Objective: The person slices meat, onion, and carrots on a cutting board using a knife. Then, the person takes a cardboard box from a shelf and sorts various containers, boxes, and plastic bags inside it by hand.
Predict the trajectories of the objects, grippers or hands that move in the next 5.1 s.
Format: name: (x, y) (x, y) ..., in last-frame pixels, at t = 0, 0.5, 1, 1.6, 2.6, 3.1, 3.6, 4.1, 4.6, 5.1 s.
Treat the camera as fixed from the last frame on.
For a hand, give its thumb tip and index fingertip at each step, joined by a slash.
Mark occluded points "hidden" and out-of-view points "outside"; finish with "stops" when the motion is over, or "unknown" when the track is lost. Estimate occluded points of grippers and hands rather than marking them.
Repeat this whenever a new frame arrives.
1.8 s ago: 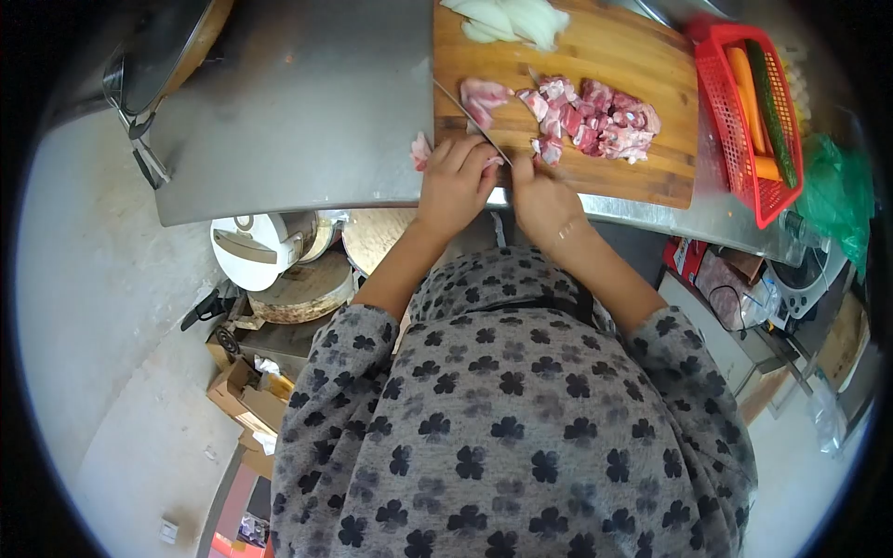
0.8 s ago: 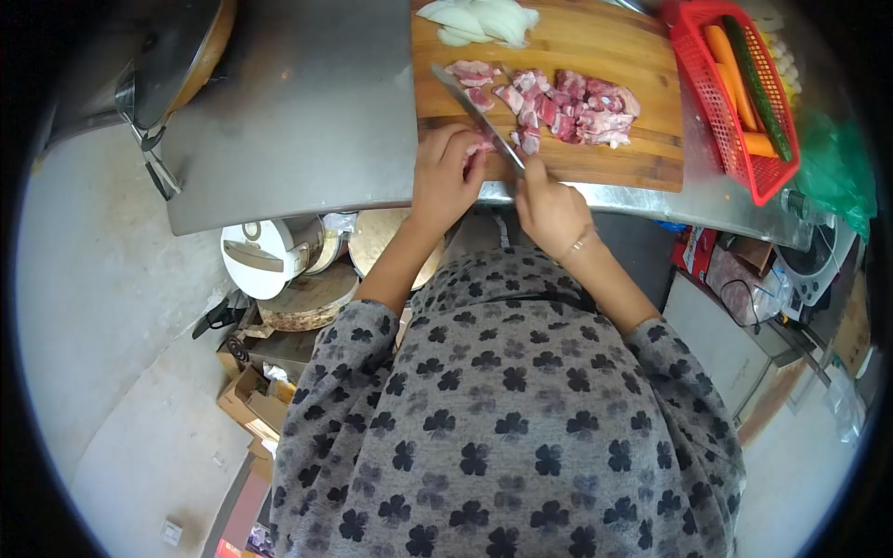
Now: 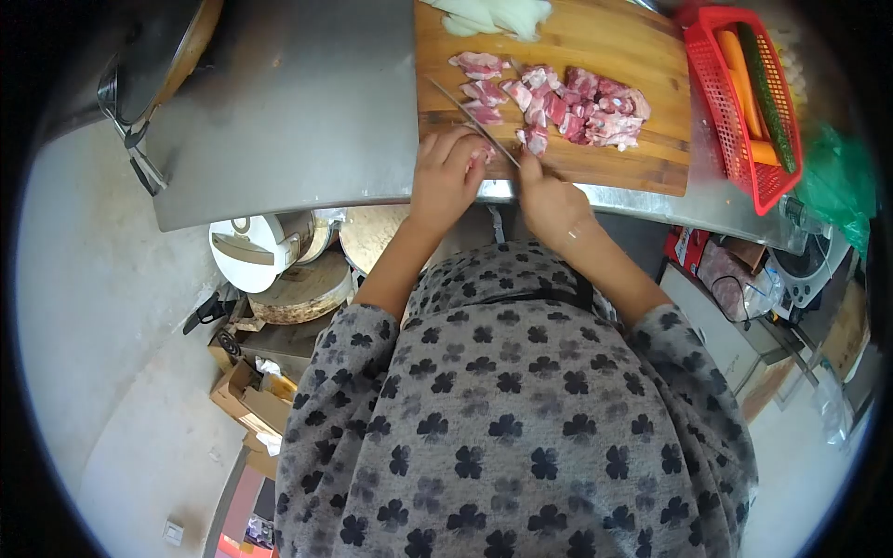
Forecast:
kitchen knife: (477, 126) (481, 153) (495, 165) (499, 159) (477, 145) (662, 107) (614, 103) (609, 88) (553, 91) (527, 74)
small piece of raw meat: (480, 153) (470, 162) (467, 154) (457, 153) (454, 164) hidden hidden hidden hidden hidden
pile of sliced raw meat: (579, 107) (579, 107) (579, 107) (579, 107) (579, 107) (566, 105) (553, 113) (554, 114) (559, 122) (530, 115)
left hand: (480, 160)/(480, 141) (465, 169)/(458, 150) (467, 161)/(462, 145) (451, 176)/(447, 160) (458, 179)/(460, 168) (520, 105)/(517, 78) (523, 74)/(507, 59) (527, 43)/(516, 46) (538, 104)/(491, 78) (596, 142)/(559, 101)
right hand: (528, 187)/(531, 175) (528, 215)/(537, 200) (546, 223)/(545, 209) (543, 221)/(550, 206) (516, 198)/(526, 185) (678, 165)/(684, 162) (660, 143)/(659, 134) (656, 128)/(653, 118) (607, 124)/(604, 115) (581, 101)/(579, 80)

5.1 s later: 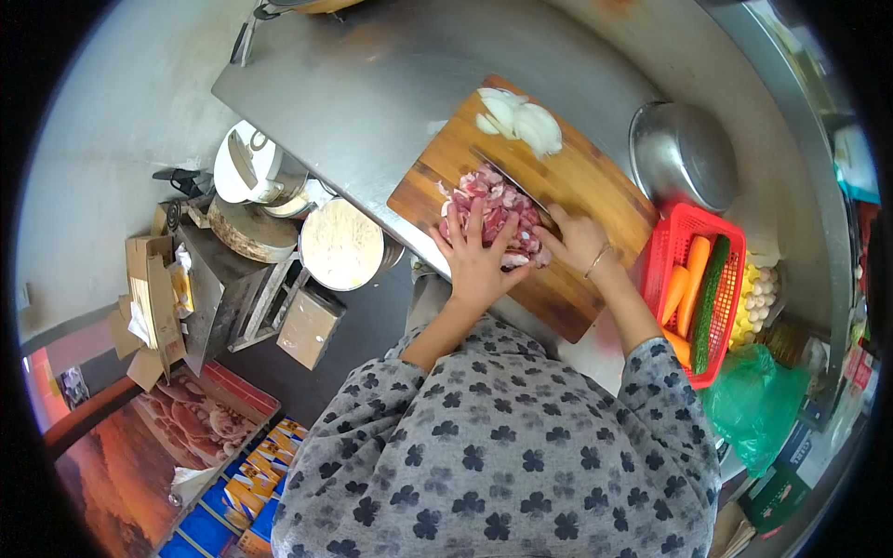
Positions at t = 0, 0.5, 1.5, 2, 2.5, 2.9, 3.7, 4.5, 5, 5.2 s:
kitchen knife: (516, 187) (499, 171) (559, 252) (569, 244) (552, 223) (574, 228) (556, 204) (663, 373) (647, 293) (569, 211)
pile of sliced raw meat: (494, 216) (472, 184) (521, 200) (546, 224) (553, 213) (553, 213) (533, 205) (399, 82) stops
peeled carrot: (677, 347) (677, 347) (677, 347) (677, 347) (677, 347) (677, 347) (677, 347) (670, 249) (536, 148) (463, 163)
left hand: (530, 264)/(519, 218) (495, 210)/(468, 160) (482, 164)/(493, 124) (511, 271)/(549, 200) (544, 272)/(577, 202) (564, 190)/(574, 150) (557, 205)/(573, 182) (658, 258)/(673, 232) (524, 162)/(563, 140) (463, 179)/(489, 153)
right hand: (541, 229)/(553, 214) (501, 190)/(507, 184) (531, 295)/(568, 275) (540, 285)/(578, 274) (547, 281)/(573, 257) (560, 267)/(581, 253) (546, 257)/(582, 245) (619, 383)/(637, 386) (618, 344)/(637, 332) (586, 285)/(599, 265)

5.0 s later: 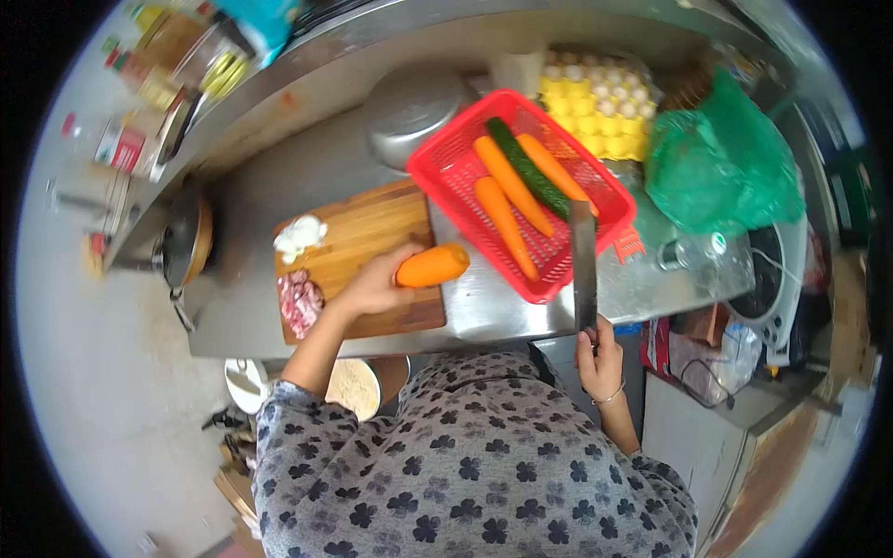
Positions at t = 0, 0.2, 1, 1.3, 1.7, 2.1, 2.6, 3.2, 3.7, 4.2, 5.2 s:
kitchen knife: (583, 272) (483, 276) (485, 282) (461, 298) (453, 295) (523, 240) (569, 211) (551, 288) (471, 249) stops
peeled carrot: (416, 272) (387, 313) (398, 322) (395, 320) (397, 319) (398, 318) (510, 223) (463, 243) (429, 258) stops
left hand: (414, 291)/(425, 252) (397, 325)/(397, 295) (435, 322)/(437, 299) (440, 316)/(433, 301) (439, 311)/(429, 294) (429, 313)/(425, 284) (550, 259)/(573, 247) (443, 347)/(444, 323) (428, 381)/(436, 368) (496, 378)/(502, 366) (720, 305)/(728, 291)
right hand: (583, 335)/(590, 314) (523, 323)/(521, 302) (525, 309)/(515, 291) (498, 312)/(488, 295) (502, 295)/(491, 283) (541, 275)/(535, 258) (596, 271)/(598, 243) (554, 355)/(558, 334) (546, 401)/(556, 384) (587, 447)/(592, 439) (812, 278)/(818, 263)

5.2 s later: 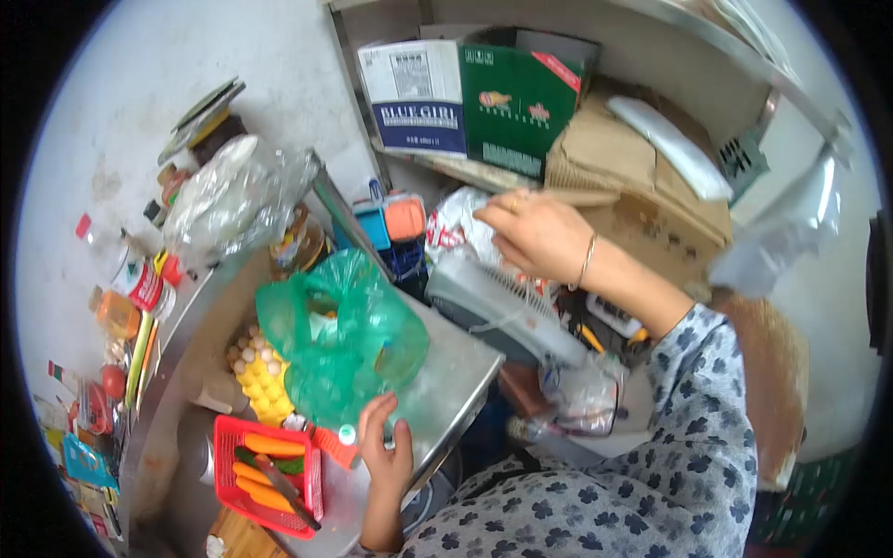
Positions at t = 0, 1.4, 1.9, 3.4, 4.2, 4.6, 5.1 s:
white and blue Blue Girl cardboard box: (416, 98) (389, 64) (379, 71) (412, 81) (406, 113) (410, 166) (583, 465)
left hand: (400, 421)/(394, 404) (400, 110)/(395, 94) (397, 121)/(391, 107) (429, 149)/(408, 141) (495, 180)/(443, 135) (546, 269)/(493, 241) (570, 485)/(543, 522)
right hand: (505, 239)/(487, 216) (482, 62)/(470, 35) (423, 32)/(417, 20) (411, 64)/(423, 56) (402, 32)/(445, 23) (473, 126)/(530, 86) outside

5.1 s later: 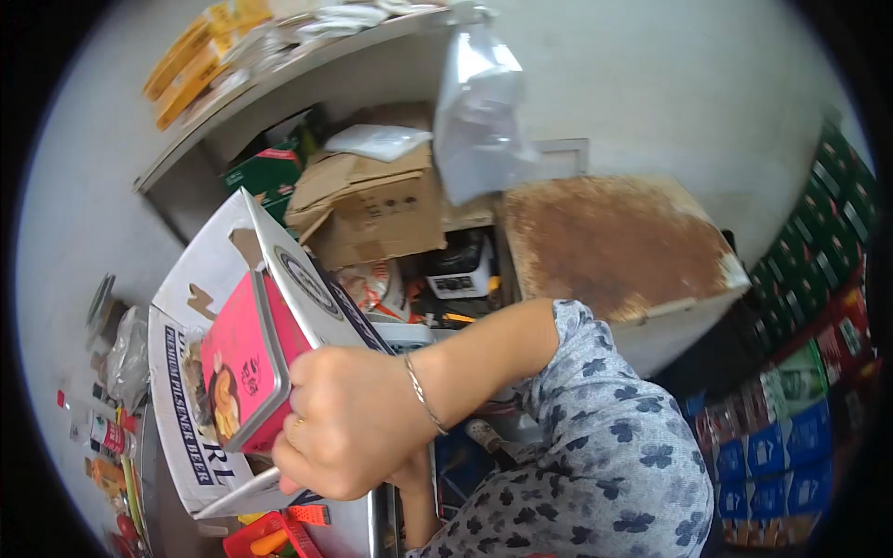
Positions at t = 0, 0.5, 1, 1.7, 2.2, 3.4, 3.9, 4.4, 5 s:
white and blue Blue Girl cardboard box: (265, 356) (533, 292) (644, 211) stops
pink square tin: (251, 363) (251, 363) (251, 363) (642, 205) (673, 140) hidden hidden hidden hidden
small white box with green print: (175, 225) (175, 225) (175, 225) (175, 225) (175, 225) (650, 179) (635, 184) (632, 183) (634, 163)
translucent plastic bag with dark contents: hidden hidden hidden hidden (644, 195) (644, 195) (654, 219) (647, 233) (649, 233)
left hand: (421, 422)/(363, 446) (577, 416)/(554, 397) (607, 315)/(602, 286) (576, 247)/(573, 232) (612, 199)/(604, 182) (645, 200)/(638, 166) (628, 199)/(620, 168) (622, 195)/(615, 167) (628, 168)/(601, 132)
right hand: (306, 467)/(330, 438) (585, 462)/(632, 453) (637, 217)/(654, 225) (647, 191)/(644, 206) (696, 120)/(681, 116) (737, 248)/(739, 242) (691, 210)/(684, 215) (667, 215)/(661, 215) (698, 224)/(691, 228)

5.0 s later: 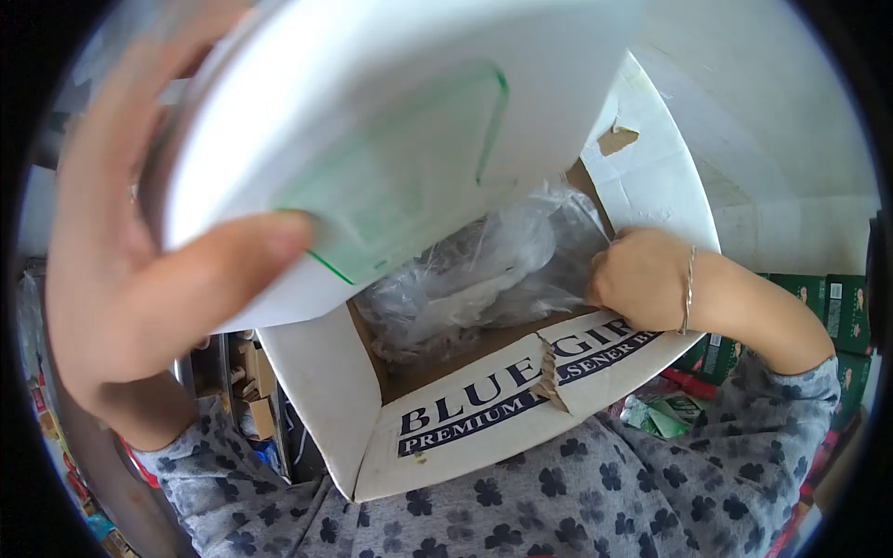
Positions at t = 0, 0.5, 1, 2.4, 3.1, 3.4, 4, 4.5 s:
small white box with green print: (398, 146) (316, 87) (253, 65) (446, 231) (456, 160) (449, 179) (574, 94) hidden
clear plastic bag of yellowish dried food: (388, 133) (388, 133) (434, 218) (678, 291) (550, 370) (512, 365) (558, 319) outside
translucent plastic bag with dark contents: (474, 279) (437, 281) (390, 340) (390, 340) (390, 340) (390, 340) (390, 340) (416, 325)
left hand: (246, 238)/outside (168, 198)/outside (236, 220)/outside (401, 342)/(502, 267) (436, 262)/(429, 111) (472, 245)/(428, 117) (427, 211)/(556, 1) unknown
right hand: (630, 297)/(611, 290) (509, 273)/(461, 256) (637, 343)/(608, 274) (764, 528)/(751, 483) (661, 339)/(654, 276) (628, 339)/(626, 296) (644, 263)/(654, 231) (446, 329)/(404, 300)

